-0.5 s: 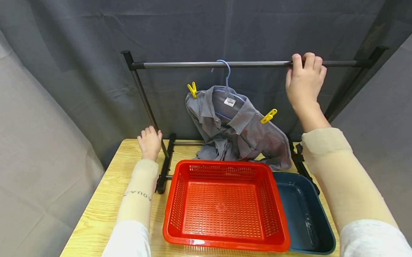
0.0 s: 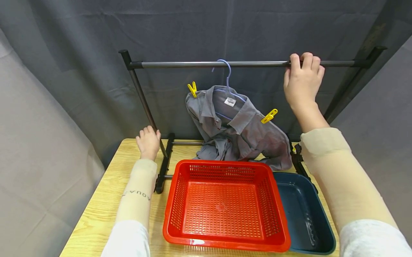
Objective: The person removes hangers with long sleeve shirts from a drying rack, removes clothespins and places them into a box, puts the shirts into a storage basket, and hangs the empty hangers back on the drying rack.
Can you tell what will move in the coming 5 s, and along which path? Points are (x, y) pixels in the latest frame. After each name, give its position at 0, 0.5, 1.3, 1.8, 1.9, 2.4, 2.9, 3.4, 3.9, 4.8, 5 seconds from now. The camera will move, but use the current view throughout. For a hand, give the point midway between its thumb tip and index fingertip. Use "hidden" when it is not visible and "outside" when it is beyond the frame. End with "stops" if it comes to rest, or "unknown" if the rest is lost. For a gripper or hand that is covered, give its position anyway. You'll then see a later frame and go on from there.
right hand: (294, 63) (292, 63) (288, 63) (288, 63) (288, 63) (286, 64) (287, 70) (287, 82) (288, 102) (277, 127) (276, 127)

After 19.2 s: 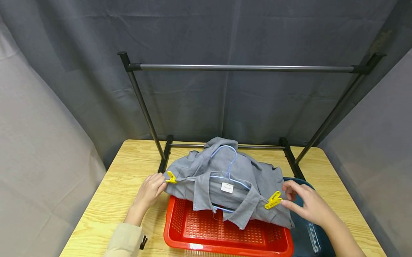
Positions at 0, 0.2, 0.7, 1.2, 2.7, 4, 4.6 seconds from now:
yellow clothespin: (274, 201) (274, 201) (273, 201) (273, 201) (304, 185) (293, 201) (292, 203)
right hand: (285, 195) (282, 195) (280, 199) (280, 198) (307, 183) (294, 191) (294, 191)

